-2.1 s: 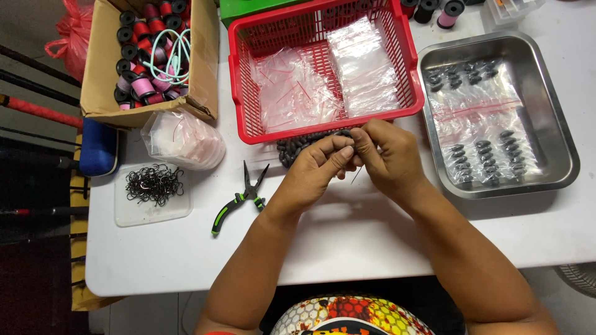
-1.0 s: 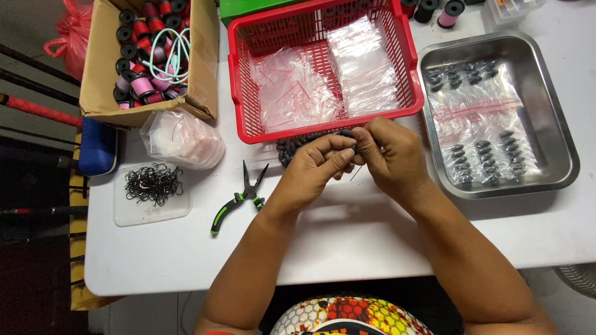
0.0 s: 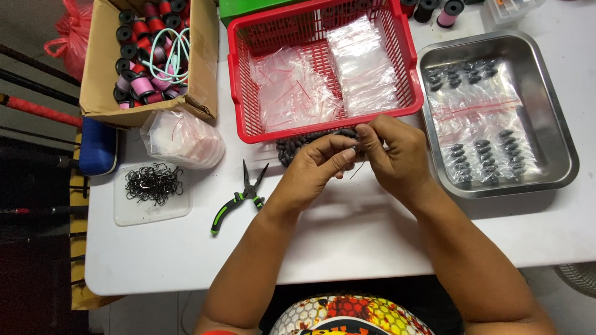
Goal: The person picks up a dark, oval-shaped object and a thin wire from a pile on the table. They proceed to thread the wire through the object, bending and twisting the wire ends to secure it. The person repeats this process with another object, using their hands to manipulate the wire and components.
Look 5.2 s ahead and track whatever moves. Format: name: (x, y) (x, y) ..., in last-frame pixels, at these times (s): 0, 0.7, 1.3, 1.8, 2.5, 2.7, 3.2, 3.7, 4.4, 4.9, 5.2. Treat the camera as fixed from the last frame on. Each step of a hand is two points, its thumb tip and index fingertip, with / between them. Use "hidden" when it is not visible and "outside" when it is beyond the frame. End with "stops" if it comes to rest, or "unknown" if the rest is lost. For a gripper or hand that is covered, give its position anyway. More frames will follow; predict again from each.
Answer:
thin bent metal wire: (360, 166) (361, 164) (360, 165) (362, 162) (359, 163) (359, 165) (358, 164) (358, 164) (369, 152) (382, 140) (380, 140)
right hand: (360, 125)/(366, 146) (365, 122)/(369, 145) (359, 125)/(366, 150) (370, 117)/(372, 143) (365, 122)/(368, 148) (362, 125)/(362, 151) (363, 124)/(366, 148) (363, 123)/(365, 148) (376, 114)/(378, 143) (413, 98)/(397, 134) (408, 102)/(394, 136)

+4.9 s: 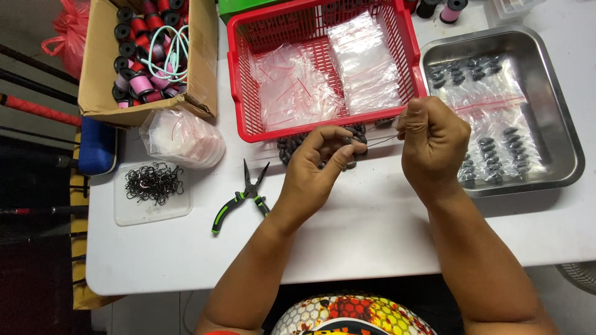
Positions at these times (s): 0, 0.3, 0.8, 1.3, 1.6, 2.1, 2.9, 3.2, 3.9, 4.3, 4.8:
dark oval fishing sinker: (348, 142) (350, 146) (349, 144) (343, 141) (351, 144) (352, 146) (353, 146) (352, 146) (359, 152) stops
thin bent metal wire: (384, 140) (382, 139) (380, 141) (379, 141) (379, 141) (377, 143) (377, 143) (377, 143) (370, 161) (369, 163) (364, 168)
left hand: (353, 149)/(354, 136) (357, 150)/(355, 138) (355, 149)/(349, 137) (343, 144)/(344, 135) (351, 150)/(347, 140) (354, 152)/(349, 142) (354, 153)/(349, 143) (354, 153)/(348, 143) (364, 155)/(364, 140) stops
right hand: (416, 97)/(399, 133) (410, 100)/(396, 135) (407, 103)/(393, 138) (408, 103)/(395, 138) (406, 105)/(394, 139) (401, 112)/(390, 143) (403, 114)/(390, 144) (400, 116)/(388, 144) (377, 118)/(379, 138) (373, 121)/(374, 141) (361, 128)/(365, 148)

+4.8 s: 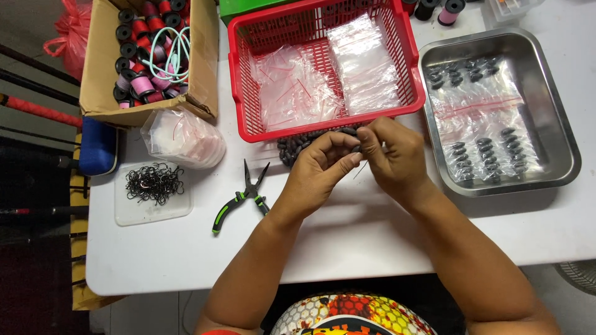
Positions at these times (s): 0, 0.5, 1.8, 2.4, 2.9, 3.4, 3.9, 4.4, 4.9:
thin bent metal wire: (363, 167) (363, 167) (351, 176) (359, 169) (355, 171) (360, 164) (358, 165) (351, 171) (353, 166)
left hand: (361, 155)/(360, 141) (360, 156)/(360, 142) (355, 158)/(356, 148) (355, 160)/(352, 148) (352, 157)/(352, 147) (348, 152)/(357, 145) (355, 155)/(357, 144) (350, 150)/(358, 147) (341, 148)/(361, 158)
right hand: (361, 128)/(365, 148) (359, 130)/(362, 149) (355, 132)/(357, 154) (357, 128)/(361, 149) (353, 135)/(359, 154) (362, 128)/(365, 146) (362, 127)/(364, 144) (356, 132)/(361, 148) (349, 138)/(357, 154)

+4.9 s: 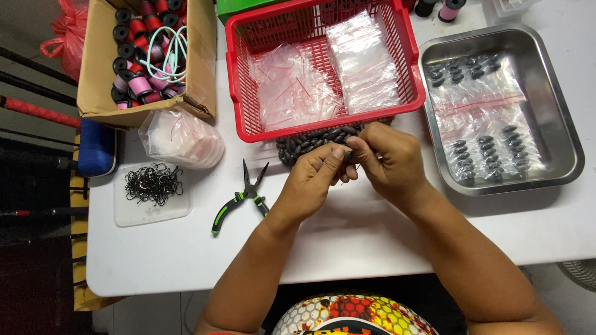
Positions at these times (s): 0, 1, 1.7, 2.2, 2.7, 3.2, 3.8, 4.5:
left hand: (341, 148)/(361, 158) (348, 154)/(353, 146) (356, 162)/(347, 151) (355, 163)/(345, 154) (355, 160)/(347, 149) (351, 156)/(349, 146) stops

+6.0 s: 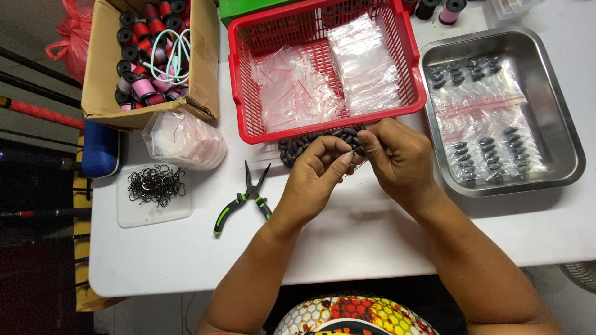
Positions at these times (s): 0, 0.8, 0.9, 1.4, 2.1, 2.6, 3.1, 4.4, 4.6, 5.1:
dark oval fishing sinker: (352, 154) (353, 154) (353, 154) (352, 153) (349, 149) (350, 151) (347, 150) (361, 166) (358, 165) (353, 163)
thin bent metal wire: (359, 164) (356, 172) (357, 172) (358, 167) (356, 153) (357, 154) (364, 152) (371, 164) (373, 167) (368, 165)
left hand: (350, 157)/(350, 149) (351, 157)/(352, 150) (351, 157)/(352, 150) (350, 156)/(350, 149) (347, 153)/(346, 147) (351, 155)/(347, 147) (348, 154)/(344, 147) (367, 167)/(364, 160) (367, 166)/(360, 158) (365, 168)/(352, 157)
right hand: (360, 129)/(364, 146) (350, 137)/(363, 154) (350, 137)/(363, 152) (349, 138)/(361, 152) (352, 132)/(356, 149) (350, 133)/(357, 148) (372, 120)/(373, 139) (372, 127)/(369, 143) stops

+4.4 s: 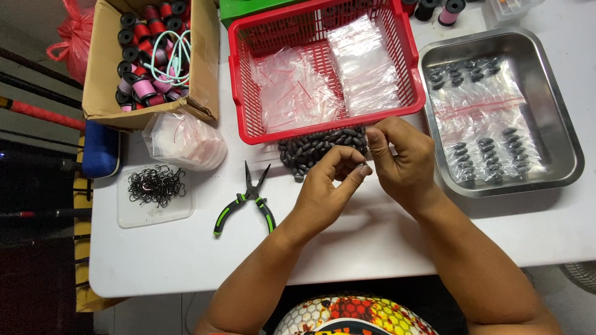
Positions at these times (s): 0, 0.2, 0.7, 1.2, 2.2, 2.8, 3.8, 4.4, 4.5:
dark oval fishing sinker: (360, 166) (358, 165) (352, 163) (355, 159) (335, 149) (332, 149) (338, 151) (343, 155) (343, 155)
thin bent metal wire: (371, 164) (373, 167) (367, 165) (367, 167) (395, 139) (394, 139) (413, 117) hidden hidden
left hand: (367, 167)/(364, 160) (366, 166)/(360, 158) (364, 168)/(352, 157) (358, 155)/(361, 153) (333, 144)/(346, 146) (326, 140)/(338, 140) (338, 148)/(341, 155) (337, 149)/(359, 152) (337, 148)/(358, 151)
right hand: (372, 127)/(368, 143) (370, 127)/(368, 142) (368, 126)/(371, 141) (363, 130)/(367, 143) (429, 94)/(411, 123) (425, 95)/(408, 123) (432, 83)/(439, 116) (405, 92)/(423, 107) (403, 93)/(423, 110)

